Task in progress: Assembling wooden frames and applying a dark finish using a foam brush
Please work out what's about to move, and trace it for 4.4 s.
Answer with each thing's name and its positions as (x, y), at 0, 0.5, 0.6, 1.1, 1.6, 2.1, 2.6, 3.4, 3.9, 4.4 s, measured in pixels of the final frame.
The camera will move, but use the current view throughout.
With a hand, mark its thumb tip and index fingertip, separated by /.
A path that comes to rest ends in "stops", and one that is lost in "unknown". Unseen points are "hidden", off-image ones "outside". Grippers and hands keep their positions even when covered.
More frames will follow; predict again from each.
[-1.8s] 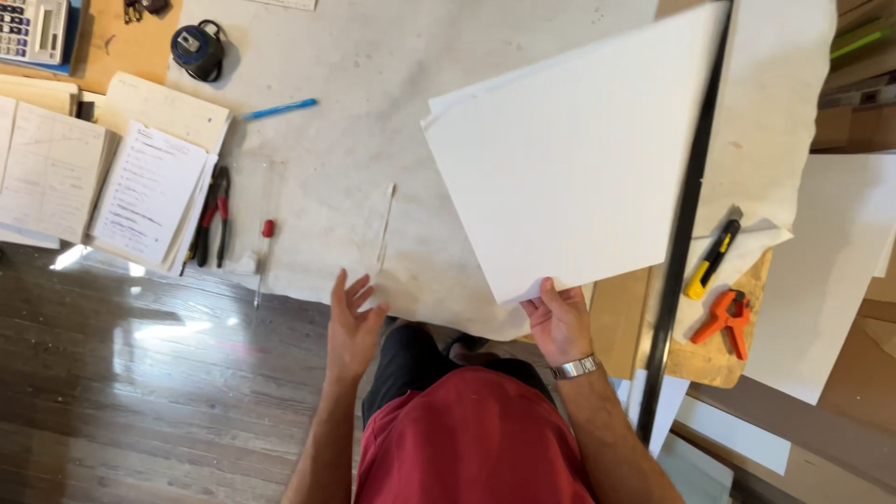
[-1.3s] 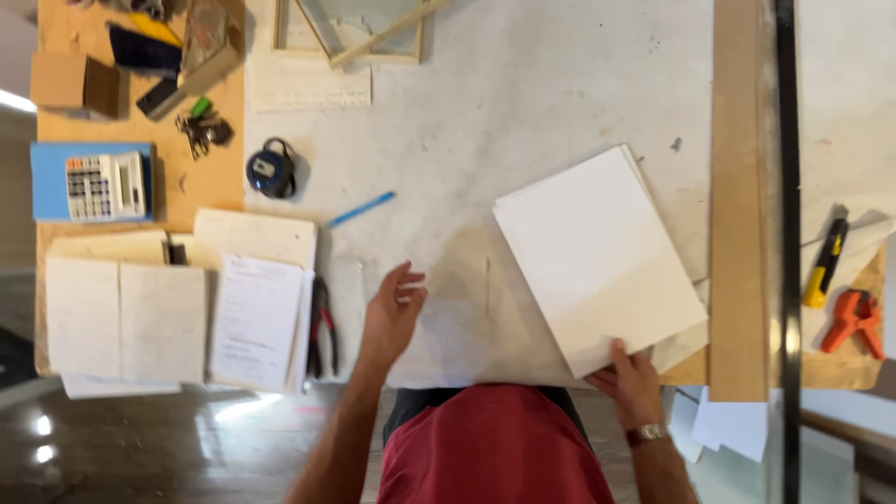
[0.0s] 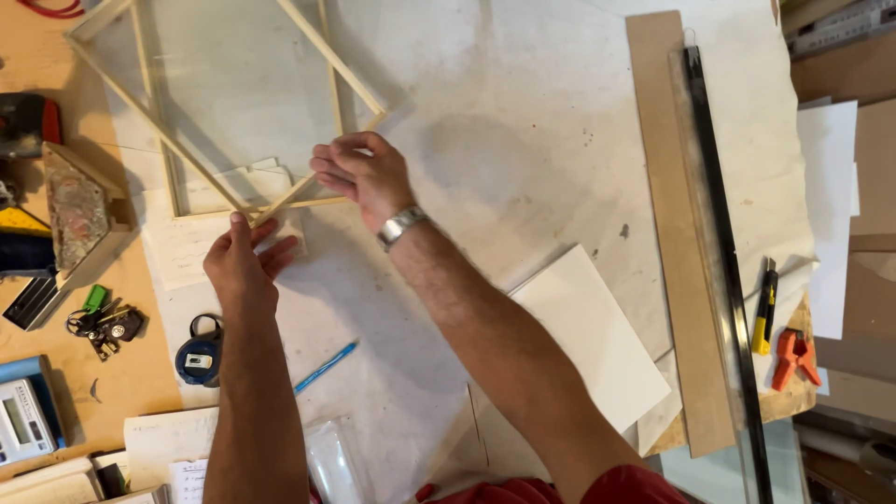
white backing board: (591, 336) (591, 336) (591, 336) (580, 385) (657, 323) (829, 167) (612, 359) (584, 338) (575, 288) (510, 207)
white backing board: hidden hidden hidden hidden (593, 275) (658, 150) (716, 142) stops
light wooden frame: (224, 84) (183, 163) (211, 210) (480, 251) (494, 239) (551, 338) (589, 354) (593, 347) (599, 309) (540, 227)
clear glass pane: (231, 77) (481, 82) (496, 83) (499, 137) (499, 137) (499, 137) (499, 137) hidden hidden hidden
left hand: (231, 215)/(249, 227) (250, 331)/(260, 330) (263, 383)/(275, 384) (478, 435)/(477, 422) (505, 426)/(507, 414) (535, 470)/(527, 455) (505, 386)/(484, 360) (540, 377)/(517, 346) (536, 354)/(511, 326) (460, 331)/(424, 314)
right hand: (331, 145)/(340, 144) (553, 158)/(558, 160) (539, 160)/(549, 160) (609, 300)/(626, 299) (685, 291)/(690, 278) (873, 180)/(854, 183) (678, 334)/(676, 321) (643, 335)/(665, 311) (675, 333)/(680, 301) (613, 308)/(612, 278)

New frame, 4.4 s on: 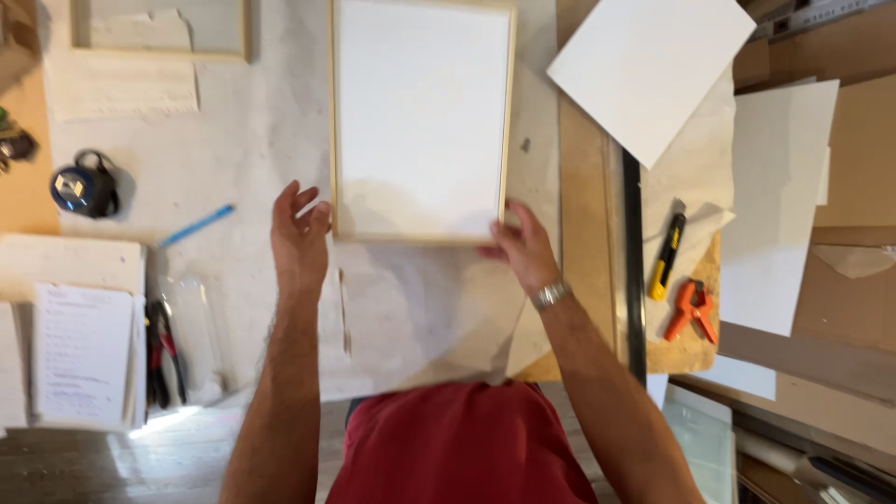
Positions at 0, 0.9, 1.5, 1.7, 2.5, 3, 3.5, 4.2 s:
white backing board: (421, 119) (398, 13) stops
white backing board: (651, 67) (651, 67) (654, 97) (676, 118) (738, 197) (488, 267) (459, 265) (458, 264)
light wooden frame: (421, 120) outside stops
light wooden frame: (158, 25) outside outside outside (260, 168) (465, 274) (459, 266) (458, 263)
clear glass pane: (158, 22) outside outside outside (261, 168) (401, 276) hidden hidden
left hand: (323, 208)/(291, 185) (86, 37)/(95, 13) (79, 71)/(83, 74) (60, 73)/(66, 77) (238, 312)/(221, 288) (401, 369)/(391, 340) (400, 364)/(389, 332) (396, 362)/(388, 330)
right hand: (493, 221)/(505, 198) (622, 184)/(623, 192) (691, 140)/(696, 143) (699, 186)/(706, 196) (762, 295)/(764, 296) (561, 327)/(567, 309) (519, 330)/(548, 292) (528, 334)/(540, 316)

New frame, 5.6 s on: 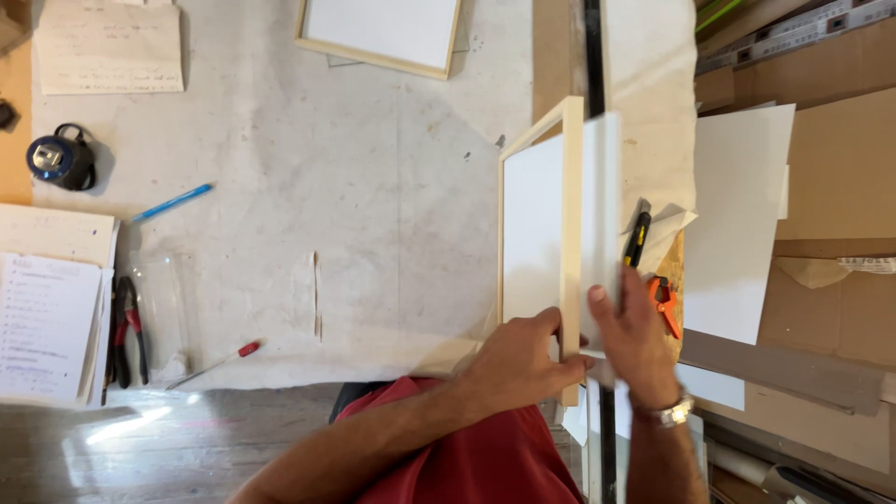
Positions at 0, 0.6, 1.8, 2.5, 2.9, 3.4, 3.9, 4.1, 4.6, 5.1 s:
white backing board: (381, 25) (381, 25) (381, 25) outside outside (511, 77) (656, 52) outside outside outside
white backing board: (553, 231) (566, 104) outside outside stops
light wooden frame: (378, 35) (378, 35) (378, 35) outside outside (355, 10) (481, 198) (483, 207) stops
light wooden frame: (546, 245) (435, 255) (442, 268) stops
clear glass pane: (595, 231) (566, 101) outside outside stops
left hand: (590, 369)/(564, 351) (365, 281)/(359, 256) outside outside outside (394, 101)/(397, 107) (428, 247)/(439, 252) (426, 278)/(411, 273) (337, 21)/(317, 1) outside
right hand: (593, 289)/(606, 270) (629, 164)/(642, 157) outside outside outside (590, 96)/(587, 93) (687, 92)/(688, 84) (577, 2)/outside outside outside

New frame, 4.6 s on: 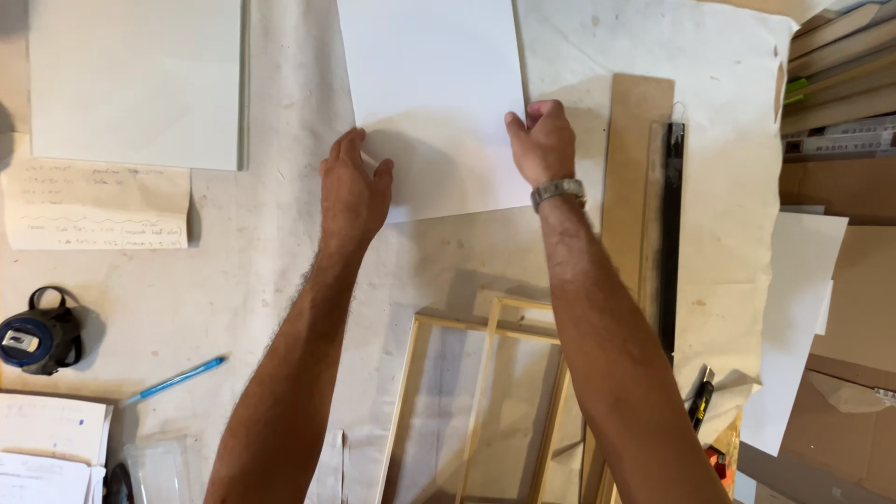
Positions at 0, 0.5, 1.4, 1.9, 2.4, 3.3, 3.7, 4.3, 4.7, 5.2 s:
white backing board: (437, 98) (445, 108) (448, 108) (454, 111) (482, 87) (295, 111) (167, 103) (204, 82) stops
light wooden frame: (532, 413) (532, 413) (532, 413) (532, 413) (532, 413) (532, 413) (532, 413) (532, 413) (507, 404) (356, 343)
light wooden frame: (476, 420) (476, 420) (476, 420) (476, 420) (476, 420) (476, 420) (476, 420) (476, 420) (470, 425) (351, 369)
clear glass pane: (437, 121) (437, 121) (437, 121) (446, 112) (466, 87) (271, 109) (146, 96) hidden hidden hidden
long black straightedge: (671, 259) (671, 259) (671, 259) (671, 259) (671, 259) (671, 259) (671, 259) (671, 259) (671, 259) (692, 416)
left hand: (384, 167)/(359, 138) (379, 151)/(358, 131) (367, 143)/(351, 126) (368, 144)/(350, 127) (355, 108)/(366, 107) (183, 141)/(194, 111) (56, 118)/(73, 106) (389, 417)/(387, 390) (440, 452)/(396, 409) (287, 414)/(273, 393)
right hand: (506, 115)/(529, 112) (502, 84)/(525, 104) (511, 76)/(536, 92) (516, 50)/(557, 72) (576, 90)/(576, 78) (355, 81)/(382, 44) (228, 45)/(240, 49) (629, 351)/(635, 347) (575, 460)/(585, 429) outside

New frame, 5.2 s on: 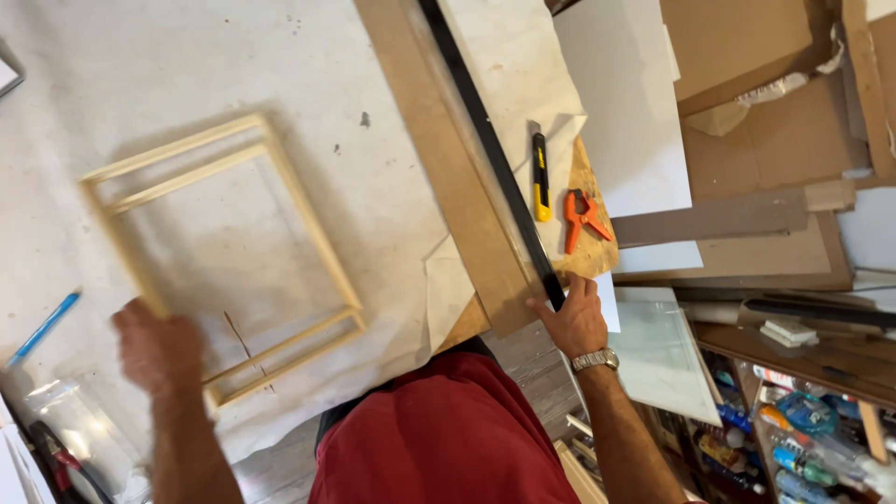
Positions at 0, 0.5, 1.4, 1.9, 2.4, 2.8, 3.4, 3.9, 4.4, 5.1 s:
light wooden frame: (221, 252) (197, 258) stops
light wooden frame: (231, 277) (214, 282) stops
long black straightedge: (493, 147) (468, 163) outside outside hidden hidden hidden hidden hidden hidden
long brown board strip: (441, 161) (441, 161) (441, 161) (441, 161) (441, 161) (450, 158) (453, 161) (465, 177) (464, 188) (460, 188)
yellow and black utility knife: (540, 174) (540, 174) (540, 174) (540, 174) (540, 174) (539, 160) (554, 208) (594, 137) (581, 134) (638, 176)
orange spring clamp: (582, 220) (582, 220) (582, 220) (582, 220) (582, 220) (598, 216) (576, 208) (574, 175) (569, 182) (616, 204)
off-white table cover cloth: (280, 84) (280, 84) (280, 84) (280, 84) (280, 84) (280, 84) (314, 133) (310, 153) (308, 168) (316, 175)
left hand: (166, 323)/(147, 313) (277, 294)/(266, 279) outside outside unknown
right hand: (528, 303)/(568, 275) (507, 337)/(537, 330) (292, 501)/(276, 475) (416, 383)/(416, 366) (535, 312)/(538, 302) (528, 200)/(553, 183) (573, 227)/(587, 215) (572, 169)/(579, 161) (562, 172)/(567, 160) (609, 196)/(621, 189)

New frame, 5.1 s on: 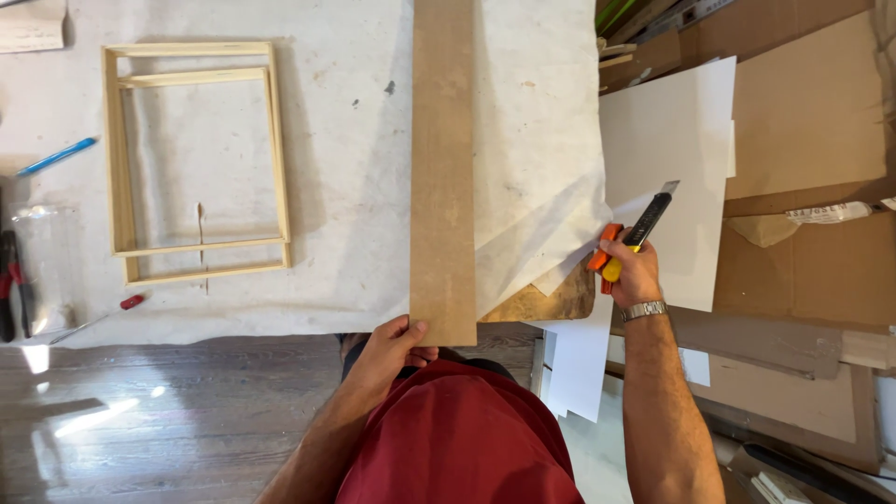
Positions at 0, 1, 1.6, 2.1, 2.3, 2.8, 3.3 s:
light wooden frame: (196, 147) (196, 147) (196, 147) (196, 147) (196, 147) (196, 147) (217, 147)
light wooden frame: (203, 176) (203, 176) (203, 176) (203, 176) (203, 176) (203, 176) (226, 175)
long brown board strip: (444, 168) (357, 145) outside outside outside outside outside
yellow and black utility knife: (637, 234) (639, 275) (509, 248) (161, 206) outside outside outside
orange spring clamp: (606, 255) (632, 319) (477, 274) (126, 235) outside outside outside
left hand: (424, 324)/(429, 334) (344, 311)/(343, 279) outside outside outside outside (210, 250)/(191, 213)
right hand: (599, 241)/(615, 240) (622, 302)/(628, 297) (470, 272)/(480, 259) (107, 231)/(121, 224) outside (71, 211)/(70, 208) (279, 208)/(303, 202)

